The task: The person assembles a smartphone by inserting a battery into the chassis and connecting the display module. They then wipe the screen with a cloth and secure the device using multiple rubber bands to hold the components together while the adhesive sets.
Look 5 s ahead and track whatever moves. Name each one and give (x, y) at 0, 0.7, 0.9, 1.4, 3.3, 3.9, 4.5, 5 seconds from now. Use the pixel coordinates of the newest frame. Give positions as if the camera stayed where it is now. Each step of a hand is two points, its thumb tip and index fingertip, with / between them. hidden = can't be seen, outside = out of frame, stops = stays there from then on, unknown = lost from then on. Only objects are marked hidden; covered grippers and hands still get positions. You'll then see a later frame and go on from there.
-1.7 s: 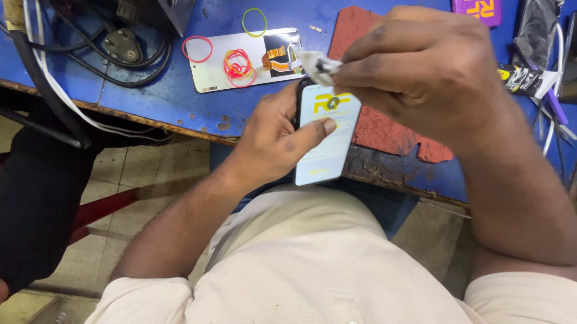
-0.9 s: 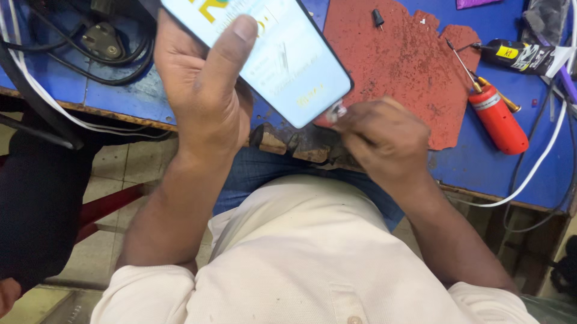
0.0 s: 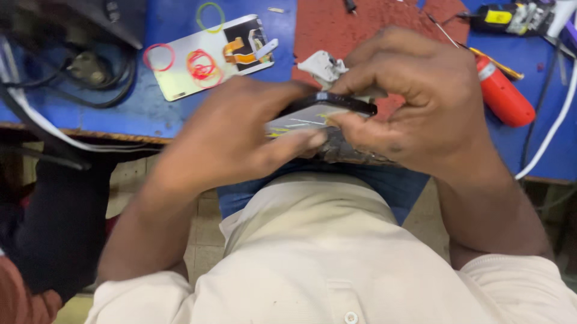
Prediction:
smartphone: (316, 115) (311, 117) (308, 104) (198, 56) (217, 149) (286, 132) (171, 78) (243, 91)
crumpled white tissue: (322, 67) (308, 46) (346, 31) (318, 116) (316, 104) stops
yellow-green rubber band: (211, 17) (211, 17) (211, 17) hidden hidden (318, 72) (326, 124) (315, 149)
left hand: (307, 139)/(302, 105) (331, 109)/(327, 80) (324, 96)/(321, 73) (175, 39)/(151, 18) (224, 138)/(204, 83) (290, 123)/(284, 96) (29, 67)/(69, 58) (247, 87)/(230, 28)
right hand: (337, 113)/(349, 81) (333, 82)/(340, 65) (358, 68)/(372, 52) (324, 129)/(329, 124) unknown

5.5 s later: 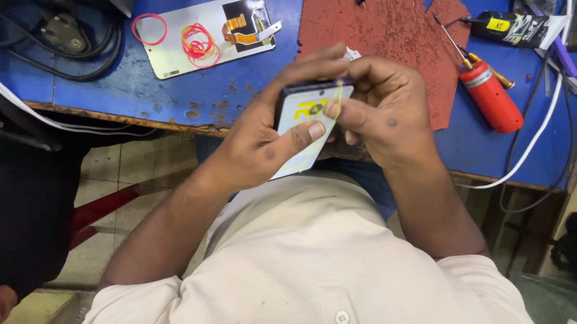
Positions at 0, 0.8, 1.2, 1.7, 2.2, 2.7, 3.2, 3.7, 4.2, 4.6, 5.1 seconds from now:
smartphone: (305, 126) (243, 142) (136, 119) (182, 91) (240, 104) (133, 51) (170, 89) (265, 151) (176, 150) (210, 141) (252, 135)
yellow-green rubber band: (337, 101) (234, 119) (97, 101) (149, 67) (214, 81) (112, 73) (113, 85) (249, 146) (150, 134) (190, 121) (258, 120)
yellow-green rubber band: hidden hidden (198, 31) (235, 8) (296, 12) (302, 114) (294, 159) (288, 130) (177, 117) (220, 108) (275, 112)
pink rubber band: hidden hidden hidden hidden hidden hidden hidden (182, 49) (183, 48) (205, 79) (235, 135)
left hand: (324, 129)/(333, 79) (232, 157)/(250, 100) (144, 109)/(160, 79) (188, 83)/(192, 41) (246, 98)/(241, 69) (9, 22)/(31, 34) (154, 83)/(159, 24) (269, 161)/(267, 113) (188, 139)/(167, 95) (218, 141)/(192, 73) (257, 147)/(259, 137)
right hand: (335, 107)/(331, 76) (245, 119)/(240, 67) (210, 35)/(209, 27) outside (282, 51)/outside (348, 152)/(361, 173) (317, 142)/(297, 91) (288, 130)/(285, 100) (200, 46)/(199, 41) (240, 64)/(248, 62) (286, 140)/(290, 94)

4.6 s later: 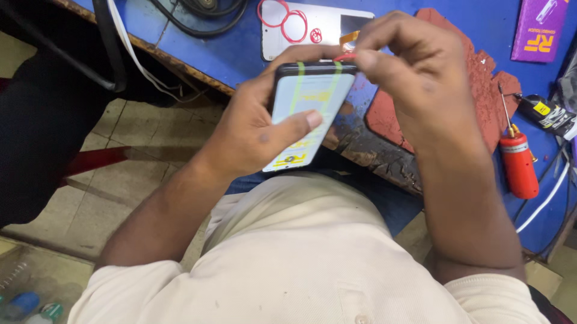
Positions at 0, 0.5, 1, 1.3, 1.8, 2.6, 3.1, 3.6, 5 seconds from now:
smartphone: (307, 115) (339, 124) (342, 148) (316, 113) (330, 122) (310, 94) (344, 91) (316, 113) (351, 135)
yellow-green rubber band: (297, 90) (351, 112) (319, 104) (291, 98) (337, 116) (291, 68) (315, 82) (340, 97) (386, 129)
yellow-green rubber band: (332, 88) (371, 111) (356, 105) (343, 100) (356, 102) (332, 64) (314, 75) (295, 88) (326, 130)
pink rubber band: (345, 57) (329, 118) (376, 119) (411, 119) (318, 132) (352, 69) (294, 67) (315, 163) hidden
pink rubber band: (347, 58) (347, 58) (347, 58) (347, 58) (347, 58) (380, 89) (406, 115) (410, 117) (419, 121)
left hand: (315, 118)/(322, 47) (342, 136)/(341, 129) (355, 137)/(362, 96) (350, 129)/(363, 104) (333, 131)/(341, 98) (325, 93)/(338, 47) (314, 121)/(310, 32) (343, 113)/(356, 99) (380, 164)/(396, 124)
right hand: (365, 56)/(368, 58) (361, 140)/(379, 101) (383, 194)/(383, 151) (461, 143)/(457, 133) (380, 94)/(395, 76) (430, 95)/(437, 74) (391, 116)/(415, 107) (453, 137)/(463, 110) (447, 145)/(426, 130)

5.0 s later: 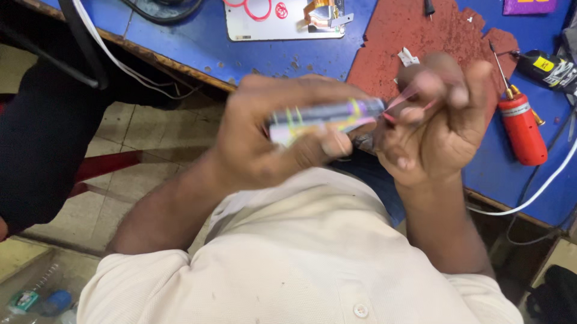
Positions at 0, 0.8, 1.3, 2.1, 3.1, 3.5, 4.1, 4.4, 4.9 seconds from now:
smartphone: (320, 121) (229, 80) (279, 90) (331, 113) (311, 84) (330, 83) (368, 114) (336, 80) (337, 93)
yellow-green rubber band: (353, 112) (242, 48) (299, 67) hidden (279, 77) (310, 73) (324, 61) (330, 56) (330, 74)
yellow-green rubber band: (294, 119) (200, 55) (256, 70) hidden (341, 72) (363, 78) (373, 109) (364, 67) (360, 85)
pink rubber band: hidden (248, 133) (278, 136) hidden (307, 82) (325, 84) (375, 111) (355, 38) (355, 58)
pink rubber band: (397, 101) (218, 47) (274, 65) hidden hidden hidden hidden (312, 142) (315, 150)
pink rubber band: (281, 11) (290, 19) (367, 39) (325, 108) (427, 101) (358, 119) (351, 107) (342, 79) (341, 100)
left hand: (351, 148)/(365, 105) (246, 62)/(256, 37) (296, 81)/(297, 38) (307, 114)/(311, 100) (343, 127)/(354, 77) (347, 121)/(353, 99) (336, 121)/(342, 92) (302, 46)/(358, 68) (298, 84)/(352, 68)
right hand: (427, 123)/(407, 110) (293, 7)/outside (346, 59)/(365, 15) (337, 111)/(350, 90) (498, 122)/(477, 108) (419, 119)/(425, 134) (338, 128)/(391, 77) (382, 95)/(383, 91) (382, 103)/(386, 98)

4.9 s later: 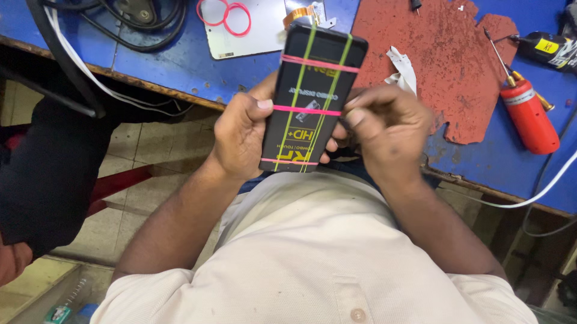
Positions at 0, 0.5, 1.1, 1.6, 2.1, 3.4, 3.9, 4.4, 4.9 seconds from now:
smartphone: (308, 101) (318, 114) (293, 74) (312, 73) (311, 73) (349, 105) (339, 100) (316, 81) (328, 82)
yellow-green rubber band: (298, 83) (314, 101) (299, 62) (331, 72) (329, 71) (363, 100) (357, 98) (334, 81) (346, 82)
yellow-green rubber band: (330, 90) (341, 109) (282, 92) (295, 77) (295, 76) (340, 101) (321, 96) (302, 82) (314, 82)
pink rubber band: (320, 64) (337, 83) (343, 108) (307, 139) (303, 137) (341, 169) (321, 159) (313, 140) (323, 138)
pink rubber band: (288, 162) (292, 168) (247, 48) (297, 27) hidden (350, 54) (348, 56) (341, 46) (333, 35)
pink rubber band: (307, 111) (313, 121) (310, 86) (313, 101) (312, 99) (343, 132) (329, 127) (316, 102) (328, 107)
left hand: (264, 99)/(322, 72) (270, 76)/(338, 82) (166, 36)/(232, 5) (227, 21)/(292, 24) (237, 17)/(291, 36) (307, 54)/(323, 30) (295, 49)/(310, 32) (262, 25)/(284, 49) (273, 37)/(283, 73)
right hand: (357, 104)/(361, 98) (331, 110)/(381, 62) (379, 106)/(348, 74) (324, 122)/(314, 95) (325, 116)/(316, 80) (388, 87)/(315, 96) (393, 96)/(303, 107) (373, 111)/(322, 64) (379, 97)/(334, 72)

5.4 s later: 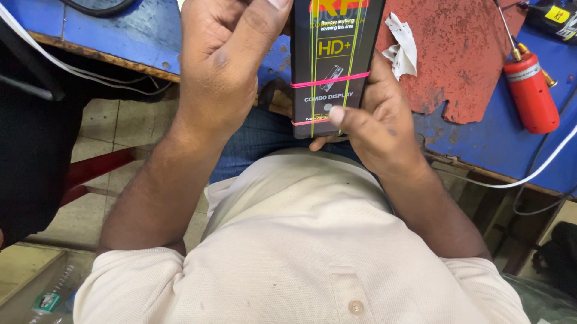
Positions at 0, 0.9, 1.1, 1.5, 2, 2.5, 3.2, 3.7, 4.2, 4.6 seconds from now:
smartphone: (332, 56) (336, 63) (341, 63) (336, 61) (328, 60) (327, 60) (319, 61) (324, 62) stops
yellow-green rubber band: (352, 56) (356, 63) (361, 62) (356, 62) (347, 61) (346, 60) (337, 61) (342, 62) stops
yellow-green rubber band: (315, 56) (318, 62) (322, 61) (318, 60) (310, 60) (309, 60) (300, 61) (306, 61) stops
pink rubber band: (312, 121) (326, 125) (323, 123) (315, 126) (314, 125) (316, 124) (317, 123) (314, 122) (318, 121) (324, 116)
pink rubber band: (339, 2) (321, 3) (350, 10) (333, 7) hidden hidden hidden hidden hidden hidden
left hand: outside/(303, 16) (288, 4)/(311, 24) (289, 20)/(305, 35) (283, 11)/(311, 23) outside/(261, 55) outside/(259, 50) outside/(252, 55) (257, 4)/(255, 50) (258, 4)/(248, 58) (256, 3)/(249, 51)
right hand: (334, 111)/(338, 42) (359, 99)/(339, 54) (337, 99)/(336, 61) (337, 113)/(336, 64) (339, 117)/(341, 46) (343, 109)/(346, 52) (315, 138)/(340, 45) (342, 105)/(340, 40) (342, 106)/(346, 46) (337, 123)/(347, 46)

